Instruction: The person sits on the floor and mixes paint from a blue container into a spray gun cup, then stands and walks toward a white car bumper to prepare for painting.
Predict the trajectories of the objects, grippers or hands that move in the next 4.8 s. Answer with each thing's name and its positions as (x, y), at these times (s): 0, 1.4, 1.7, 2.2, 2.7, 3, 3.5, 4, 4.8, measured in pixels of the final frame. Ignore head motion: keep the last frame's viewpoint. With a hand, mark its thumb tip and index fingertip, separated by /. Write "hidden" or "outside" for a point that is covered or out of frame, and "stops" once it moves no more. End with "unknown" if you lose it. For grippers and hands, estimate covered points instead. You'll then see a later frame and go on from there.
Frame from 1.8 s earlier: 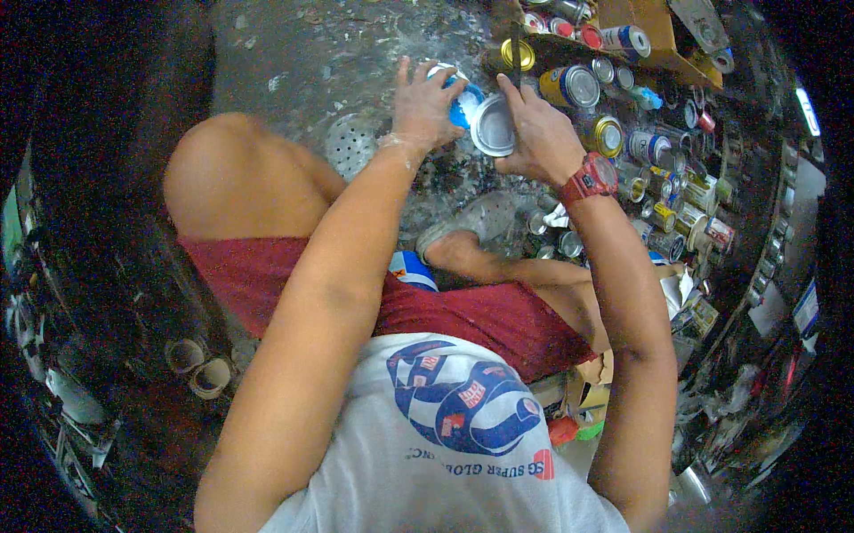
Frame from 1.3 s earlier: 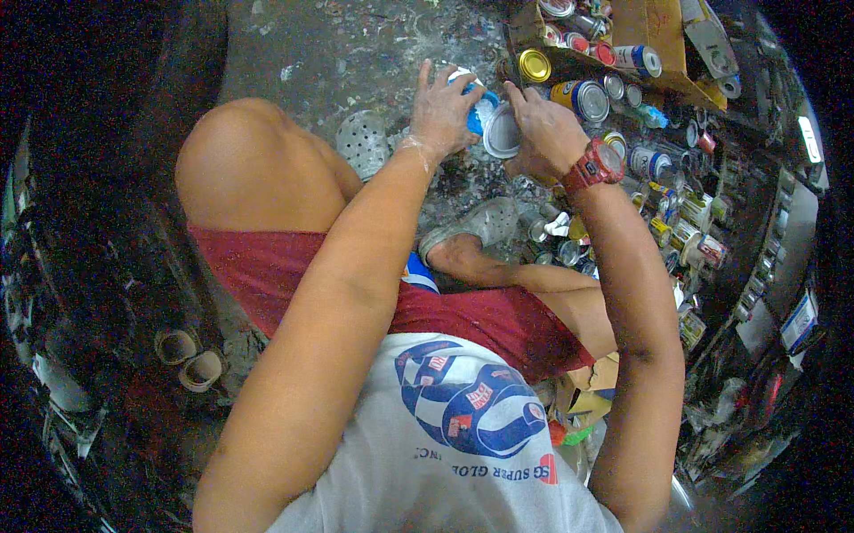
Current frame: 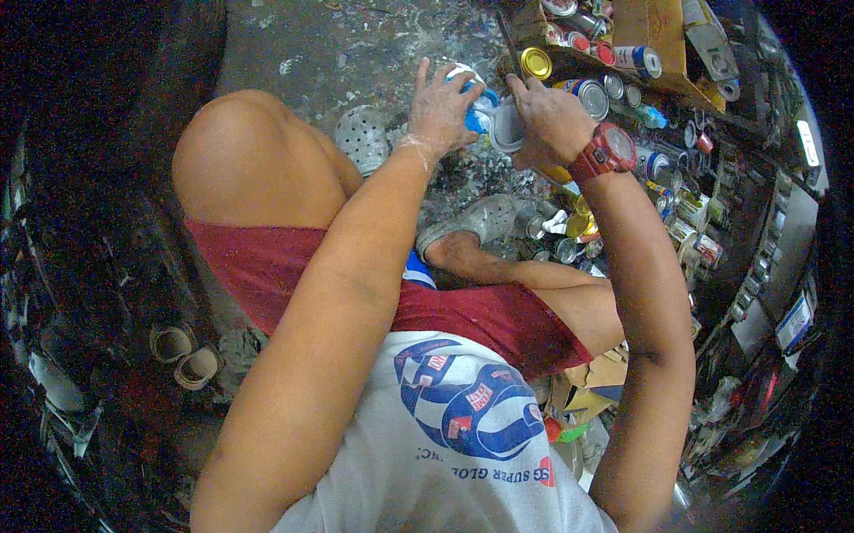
right hand: (530, 110)/(513, 74) (531, 114)/(520, 77) (528, 106)/(522, 82) (533, 131)/(521, 79) (534, 147)/(519, 75) (531, 145)/(525, 80) (535, 137)/(522, 76) (538, 142)/(525, 77) (537, 150)/(527, 79)

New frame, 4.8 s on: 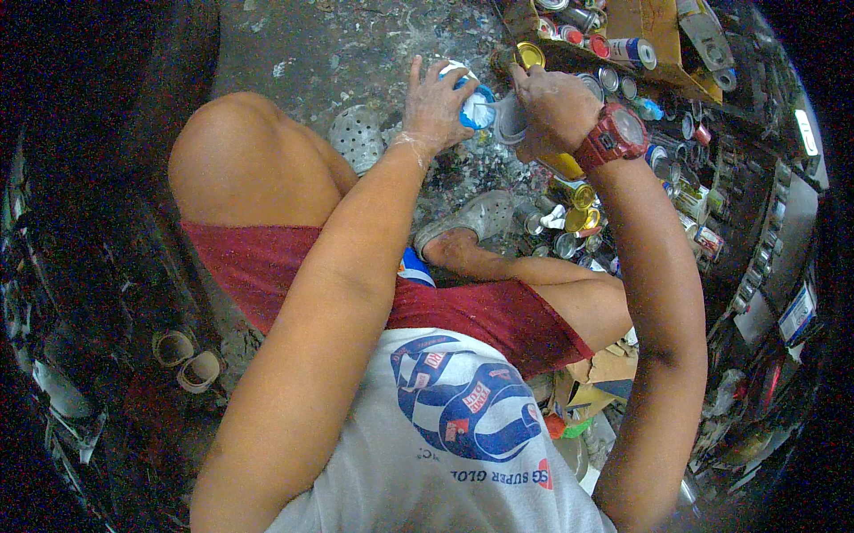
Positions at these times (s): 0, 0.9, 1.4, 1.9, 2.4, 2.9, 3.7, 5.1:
open metal paint can with stir stick: (511, 120) (508, 121) (507, 120) (505, 120) (506, 120) (508, 120) (505, 121) (531, 128)
right hand: (533, 146)/(521, 74) (533, 137)/(521, 79) (525, 134)/(519, 79) (524, 123)/(519, 78) (527, 134)/(519, 79) (526, 138)/(518, 79) (526, 139)/(515, 81) (517, 149)/(569, 105)

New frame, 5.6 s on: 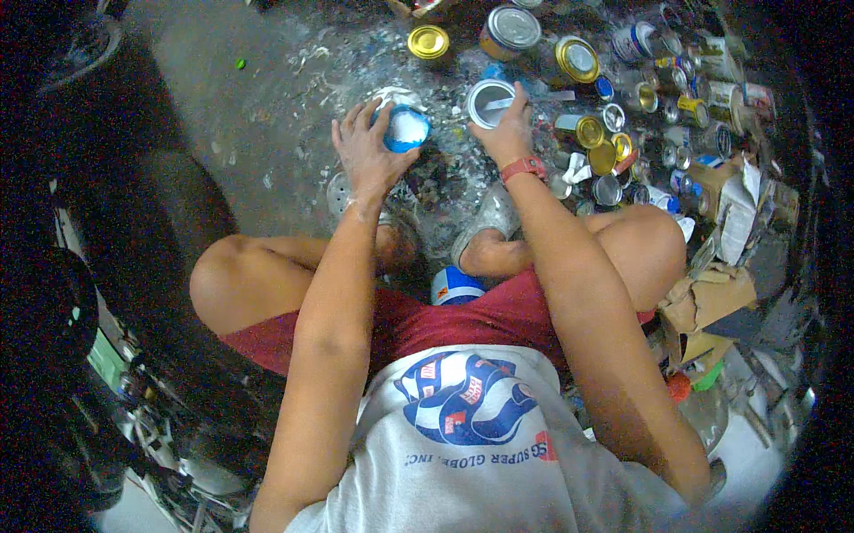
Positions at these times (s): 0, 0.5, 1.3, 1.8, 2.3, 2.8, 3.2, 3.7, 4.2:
blue and white paint strainer: (406, 128) (416, 134) (451, 137) (445, 136) (449, 137) (450, 147) (446, 147) (460, 151) (462, 153)
left hand: (411, 150)/(392, 107) (421, 154)/(406, 112) (459, 157)/(444, 112) (455, 157)/(437, 114) (458, 157)/(438, 114) (432, 149)/(432, 126) (429, 147)/(424, 129) (452, 165)/(447, 153) (445, 163)/(446, 150)
right hand: (473, 124)/(521, 81) (472, 155)/(516, 128) (467, 148)/(467, 142) (459, 145)/(460, 148) (460, 145)/(465, 150) (463, 151)/(471, 154) (463, 153)/(471, 157) (466, 152)/(472, 157) (451, 157)/(471, 154)

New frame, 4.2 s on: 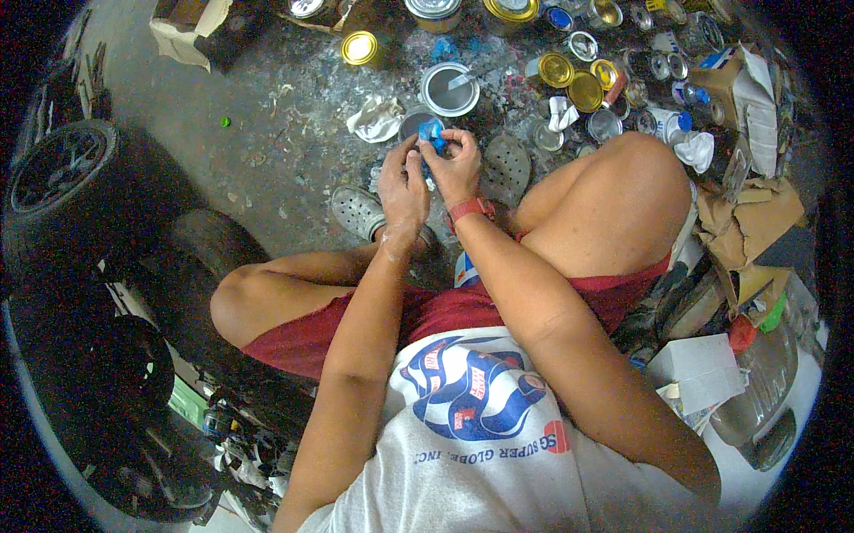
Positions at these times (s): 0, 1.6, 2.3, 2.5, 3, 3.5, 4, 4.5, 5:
blue and white paint strainer: (431, 136) (469, 99) (464, 98) (462, 98) (453, 93) (453, 100) (464, 109) stops
spray gun with metal cup: (415, 129) (424, 139) (396, 149) (388, 154) (389, 159) (386, 159) (364, 150) (293, 172) (321, 153)
left hand: (412, 153)/(412, 140) (409, 145)/(424, 144) (389, 164)/(406, 163) (385, 167)/(400, 167) (383, 170)/(399, 168) (383, 171)/(400, 170) (364, 164)/(382, 164) (292, 188)/(315, 182) (295, 167)/(323, 181)
right hand: (423, 143)/(444, 133) (466, 97)/(468, 86) (451, 123)/(479, 85) (455, 122)/(484, 84) (464, 109)/(471, 83) (440, 112)/(454, 99) (705, 58)/(720, 53) (595, 111)/(605, 104) (656, 74)/(690, 57)

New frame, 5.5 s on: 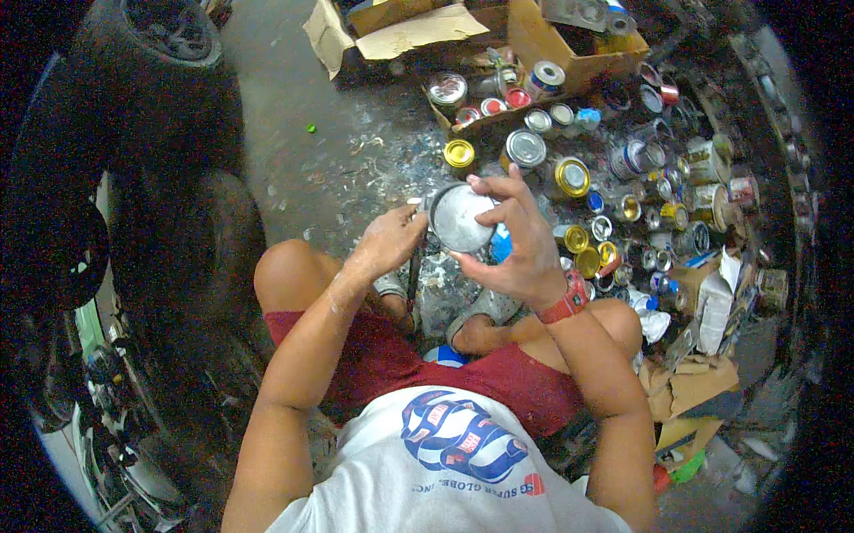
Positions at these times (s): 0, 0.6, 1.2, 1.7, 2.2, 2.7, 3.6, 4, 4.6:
spray gun with metal cup: (450, 224) (447, 199) outside hidden hidden hidden hidden hidden hidden
round spray cup lid: (466, 217) (451, 184) hidden hidden hidden hidden hidden hidden hidden
left hand: (424, 213)/(422, 211) (427, 210)/(413, 200) (240, 34)/(256, 69) unknown
right hand: (465, 254)/(484, 218) (473, 223)/(450, 174) unknown

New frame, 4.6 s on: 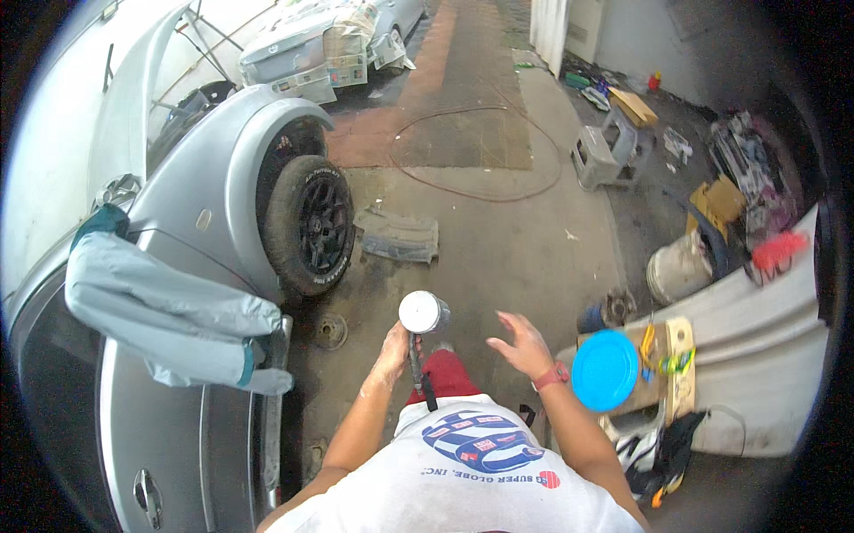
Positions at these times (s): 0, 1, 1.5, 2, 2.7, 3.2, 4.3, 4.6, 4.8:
spray gun with metal cup: (426, 321) (444, 93) (427, 56) (429, 39) (429, 56) (439, 63) (428, 21) (418, 16) (418, 15)
round spray cup lid: (420, 312) (442, 90) (428, 55) (427, 39) (425, 40) (436, 50) (423, 19) (415, 16) (415, 15)
red air hose: (467, 109) (467, 109) (467, 109) (467, 109) (467, 109) (489, 98) (500, 48) (496, 40) (485, 21)
left hand: (408, 316)/(421, 327) (432, 92)/(438, 104) (417, 60)/(422, 67) (423, 39)/(425, 45) (433, 59)/(430, 66) (439, 59)/(435, 66) (426, 18)/(427, 22) (416, 14)/(417, 17) (415, 14)/(417, 17)
right hand: (495, 345)/(505, 317) (446, 90)/(446, 76) (428, 52)/(428, 44) (430, 39)/(437, 32) (493, 107)/(503, 114) (492, 96)/(496, 102) (519, 53)/(523, 57) (529, 37)/(533, 39) (503, 27)/(507, 29)

